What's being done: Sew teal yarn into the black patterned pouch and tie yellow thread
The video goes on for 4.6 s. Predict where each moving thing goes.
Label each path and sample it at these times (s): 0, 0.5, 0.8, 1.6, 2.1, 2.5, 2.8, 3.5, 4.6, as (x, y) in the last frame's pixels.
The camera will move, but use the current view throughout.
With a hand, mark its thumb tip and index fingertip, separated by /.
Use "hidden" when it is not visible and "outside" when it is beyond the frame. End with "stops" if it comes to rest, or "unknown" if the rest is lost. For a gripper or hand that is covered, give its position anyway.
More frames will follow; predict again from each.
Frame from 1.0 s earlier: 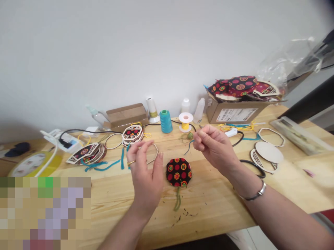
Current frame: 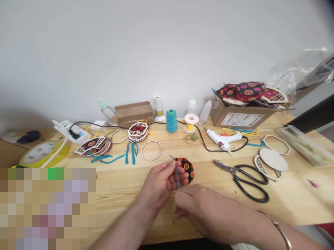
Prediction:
teal yarn strand: (177, 178) (179, 193) (179, 194) (176, 202) (176, 201) (176, 201) (176, 201) (175, 201) (172, 196)
black-handled scissors: (241, 176) (241, 176) (241, 176) (241, 176) (241, 176) (241, 176) (241, 176) (239, 173) (204, 175)
right hand: (190, 211)/(181, 217) (191, 231)/(185, 235) (189, 230)/(185, 234) (176, 161)/(174, 167) (177, 160)/(179, 164) (177, 159)/(179, 164) (177, 157)/(178, 163) (249, 181)/(239, 171) (196, 185)/(210, 186)

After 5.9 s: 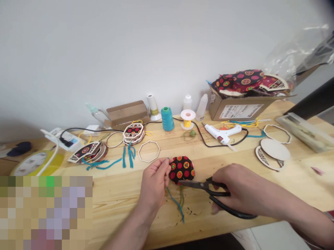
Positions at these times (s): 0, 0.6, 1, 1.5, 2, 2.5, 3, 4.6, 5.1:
black-handled scissors: (214, 191) (247, 172) (250, 173) stops
left hand: (172, 158)/(173, 161) (158, 155)/(176, 158) (158, 162)/(179, 157) (165, 163)/(182, 157) (181, 169)/(185, 165) (174, 162)/(176, 164) (170, 160)/(171, 164) (170, 161)/(172, 164) (172, 161)/(174, 166)
right hand: (212, 204)/(222, 197) (252, 176)/(255, 178) (200, 168)/(196, 160) (178, 168)/(183, 173) (181, 162)/(188, 166) (186, 159)/(186, 164) (182, 162)/(184, 166) outside unknown

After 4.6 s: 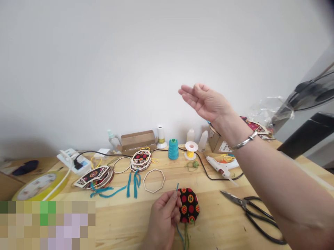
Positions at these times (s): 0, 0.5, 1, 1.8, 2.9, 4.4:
teal yarn strand: (178, 229) (180, 230) (178, 225) (187, 231) (186, 228) (186, 227)
needle with thin thread: hidden hidden hidden (189, 186) (185, 190) (183, 191)
left hand: (179, 191)/(180, 195) (181, 192)/(182, 198) (173, 188)/(174, 190) (185, 193)/(185, 200) (183, 191)/(182, 199) (182, 194)/(184, 200)
right hand: (193, 86)/(196, 88) outside/(247, 3) unknown

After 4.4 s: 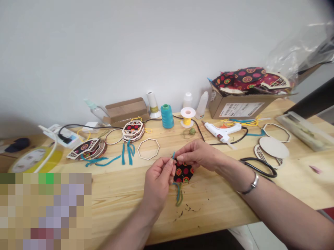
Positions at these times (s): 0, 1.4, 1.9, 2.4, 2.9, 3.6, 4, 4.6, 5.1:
teal yarn strand: (176, 187) (180, 149) (175, 157) (176, 161) (175, 172) (175, 184) (193, 182) (209, 126) (175, 162)
left hand: (173, 160)/(175, 165) (172, 160)/(171, 153) (176, 160)/(184, 168) (179, 164)/(179, 173) (176, 160)/(180, 165) (174, 159)/(177, 162) (162, 154)/(166, 153) (154, 152)/(151, 149) (176, 160)/(190, 169)
right hand: (176, 158)/(175, 159) (196, 133)/(199, 136) (182, 155)/(183, 159) (185, 181)/(176, 191) (190, 205)/(186, 217) (189, 234)/(186, 245) (221, 191)/(224, 193) (230, 112)/(236, 117) (183, 159)/(180, 163)

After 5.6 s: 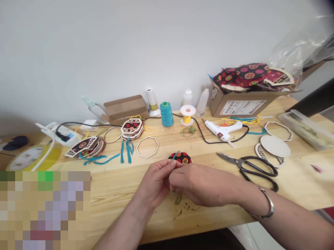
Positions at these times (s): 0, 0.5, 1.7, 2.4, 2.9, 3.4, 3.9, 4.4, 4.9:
teal yarn strand: (174, 159) (172, 174) (177, 198) (178, 198) (176, 197) (178, 197) (177, 196) (176, 192) (178, 192)
black-handled scissors: (247, 167) (247, 167) (247, 167) (247, 167) (247, 167) (239, 167) (227, 167) (214, 164) (214, 165)
left hand: (178, 162)/(181, 166) (175, 159)/(176, 161) (182, 166)/(185, 172) (181, 164)/(181, 169) (178, 160)/(179, 163) (178, 162)/(180, 163) (175, 160)/(177, 162) (171, 157)/(172, 157) (176, 161)/(177, 162)
right hand: (185, 188)/(180, 197) (186, 216)/(181, 228) (176, 163)/(178, 165) (176, 158)/(177, 161) (240, 158)/(239, 160) unknown

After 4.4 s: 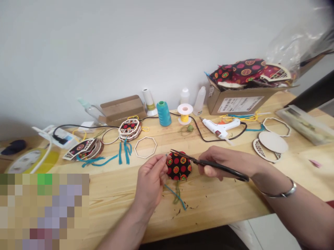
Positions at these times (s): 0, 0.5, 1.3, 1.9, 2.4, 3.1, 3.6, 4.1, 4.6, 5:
black-handled scissors: (206, 164) (206, 165) (197, 166) (244, 177) (252, 166) (255, 172) stops
needle with thin thread: hidden hidden hidden hidden hidden hidden (173, 126) outside (165, 119) (177, 167)
left hand: (168, 157)/(169, 157) (173, 161)/(174, 162) (170, 160)/(173, 163) (166, 157)/(168, 161) (167, 157)/(168, 162) (167, 157)/(169, 163) (167, 159)/(170, 165) (166, 158)/(170, 165) (164, 157)/(166, 163) (165, 149)/(168, 154)
right hand: (201, 172)/(208, 177) (195, 175)/(212, 179) (192, 177)/(203, 176) (249, 185)/(249, 181) (258, 167)/(262, 172) (195, 163)/(193, 168) (173, 133)/(176, 138) outside (209, 99)/(201, 103) (193, 178)/(192, 189)

